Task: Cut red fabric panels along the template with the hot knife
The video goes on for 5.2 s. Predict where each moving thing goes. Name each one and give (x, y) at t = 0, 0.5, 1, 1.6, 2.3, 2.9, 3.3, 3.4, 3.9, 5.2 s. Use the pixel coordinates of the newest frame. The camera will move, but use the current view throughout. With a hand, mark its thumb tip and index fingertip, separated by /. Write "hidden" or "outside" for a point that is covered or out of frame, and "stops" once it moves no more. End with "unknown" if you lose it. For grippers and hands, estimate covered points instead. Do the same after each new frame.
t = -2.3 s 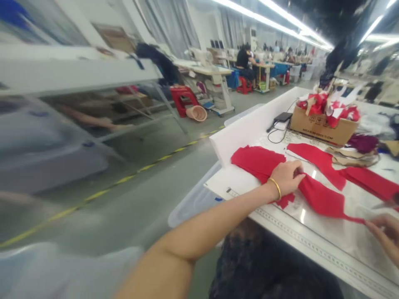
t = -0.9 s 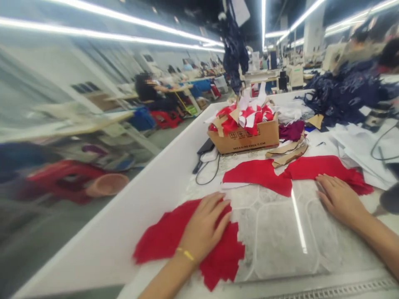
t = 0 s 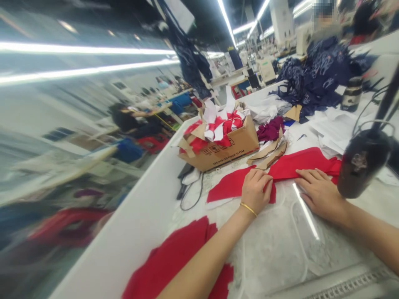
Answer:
red fabric panel: (298, 164) (278, 200) (286, 233) (277, 231) (272, 237) (264, 246) stops
sheer red fabric piece: (235, 184) (235, 184) (235, 184) (235, 184) (235, 184) (235, 184) (237, 184) (237, 184) (237, 186) (247, 198)
left hand: (271, 178)/(273, 181) (246, 209)/(248, 214) (253, 240)/(255, 228) (241, 263)/(262, 247) (261, 268)/(265, 256) (268, 217)/(273, 216) (270, 195)/(273, 196) (270, 196)/(273, 197) (268, 196)/(272, 200) (237, 198)/(242, 199)
right hand: (302, 189)/(294, 183) (302, 198)/(298, 201) (306, 207)/(295, 198) (316, 181)/(310, 175) (305, 187)/(304, 185) (282, 200)/(275, 199) (282, 192)/(274, 189) (281, 191)/(274, 189) (277, 189)/(272, 190) (289, 192)/(290, 199)

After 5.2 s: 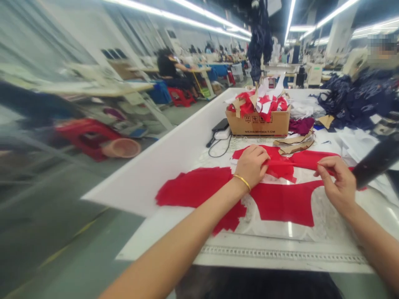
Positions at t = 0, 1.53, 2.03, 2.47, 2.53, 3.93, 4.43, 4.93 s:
sheer red fabric piece: (277, 164) (277, 199) hidden hidden hidden hidden hidden hidden
black hot knife: (376, 162) (376, 162) (361, 140) (365, 145) (366, 144) (368, 145) stops
left hand: (266, 162)/(268, 165) (305, 230)/(305, 204) (327, 226)/(322, 195) (327, 219)/(321, 191) stops
right hand: (319, 167)/(318, 172) (341, 188)/(350, 199) (330, 157)/(339, 148) (337, 151)/(352, 150) (339, 150)/(352, 150) (340, 151)/(353, 151) (341, 151)/(350, 153) (342, 152)/(351, 155)

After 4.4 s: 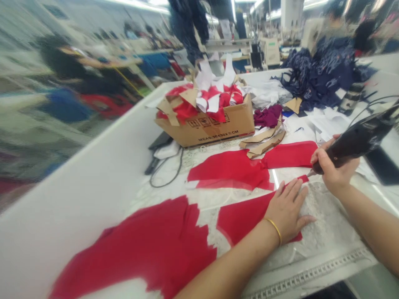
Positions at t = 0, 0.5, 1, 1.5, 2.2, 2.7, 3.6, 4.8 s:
black hot knife: (353, 142) (355, 142) (350, 141) (352, 142) (358, 144) (355, 142) (352, 143) (351, 209)
left hand: (316, 219)/(307, 188) (318, 221)/(307, 188) (318, 221)/(307, 188) (318, 221)/(307, 189) (318, 209)/(307, 184) (314, 212)/(306, 187) (314, 211)/(306, 187) (280, 240)/(292, 222)
right hand: (317, 147)/(328, 147) (318, 148)/(329, 149) (315, 149)/(327, 145) (316, 150)/(330, 145) (322, 150)/(335, 144) (323, 149)/(333, 144) (317, 148)/(331, 142) (311, 235)/(311, 213)

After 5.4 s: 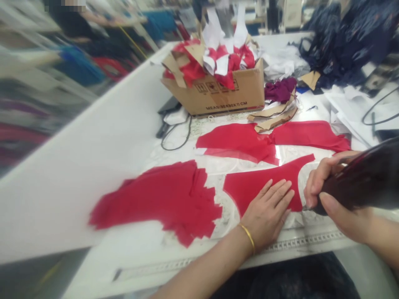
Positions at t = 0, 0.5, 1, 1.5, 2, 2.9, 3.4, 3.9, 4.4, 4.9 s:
black hot knife: (363, 179) (363, 179) (334, 188) (246, 205) (228, 214) (253, 208) (263, 212) (283, 213) (303, 210) (318, 210)
left hand: (286, 209)/(295, 193) (269, 206)/(286, 190) (224, 208)/(248, 192) (231, 208)/(249, 189) (233, 208)/(250, 193) (229, 208)/(248, 192) (229, 208)/(247, 192) stops
right hand: (312, 197)/(312, 187) (321, 194)/(327, 171) (293, 194)/(304, 168) (211, 214)/(220, 189) (197, 221)/(212, 198) (230, 207)/(223, 195) (242, 208)/(253, 183) (262, 208)/(276, 181) (281, 200)/(297, 176) (299, 196)/(311, 182)

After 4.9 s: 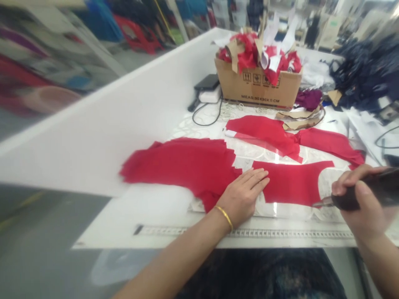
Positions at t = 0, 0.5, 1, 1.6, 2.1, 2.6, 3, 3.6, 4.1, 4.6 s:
black hot knife: (372, 189) (354, 159) (300, 118) (293, 114) (291, 121) (286, 126) (296, 133) (298, 135) (297, 138) (305, 154)
left hand: (252, 188)/(271, 180) (252, 189)/(271, 182) (255, 190)/(269, 185) (259, 193)/(267, 188) (261, 195)/(269, 192) (262, 197)/(268, 196) (262, 197)/(266, 201) (244, 183)/(260, 174) (244, 183)/(259, 167) (243, 186)/(259, 171)
right hand: (355, 179)/(366, 170) (322, 159)/(335, 146) (267, 124)/(275, 131) (259, 123)/(266, 122) (255, 130)/(267, 119) (250, 137)/(255, 135) (262, 139)/(275, 126) (261, 146)/(272, 131) (259, 147)/(267, 140) (270, 163)/(280, 143)

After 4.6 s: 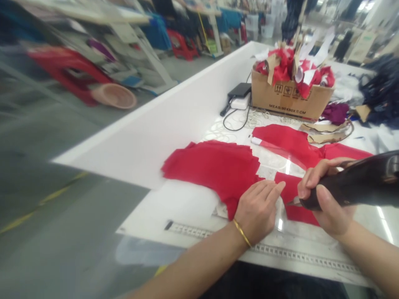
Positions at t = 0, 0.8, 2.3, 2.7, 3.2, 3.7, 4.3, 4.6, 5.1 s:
black hot knife: (357, 183) (358, 178) (337, 147) (357, 151) (367, 144) (356, 143) (374, 147) (384, 146) (396, 156)
left hand: (269, 198)/(286, 184) (272, 200)/(286, 195) (291, 228)/(291, 228) (293, 225)/(297, 222) (309, 203)/(313, 196) (304, 198)/(308, 196) (304, 200)/(309, 198) (305, 200)/(310, 194) (307, 200)/(310, 196)
right hand: (311, 184)/(327, 166) (323, 176)/(334, 158) (293, 154)/(296, 155) (318, 153)/(331, 141) (327, 145)/(337, 134) (316, 144)/(316, 149) (330, 147)/(338, 144) (344, 146)/(354, 142) (358, 151)/(361, 153)

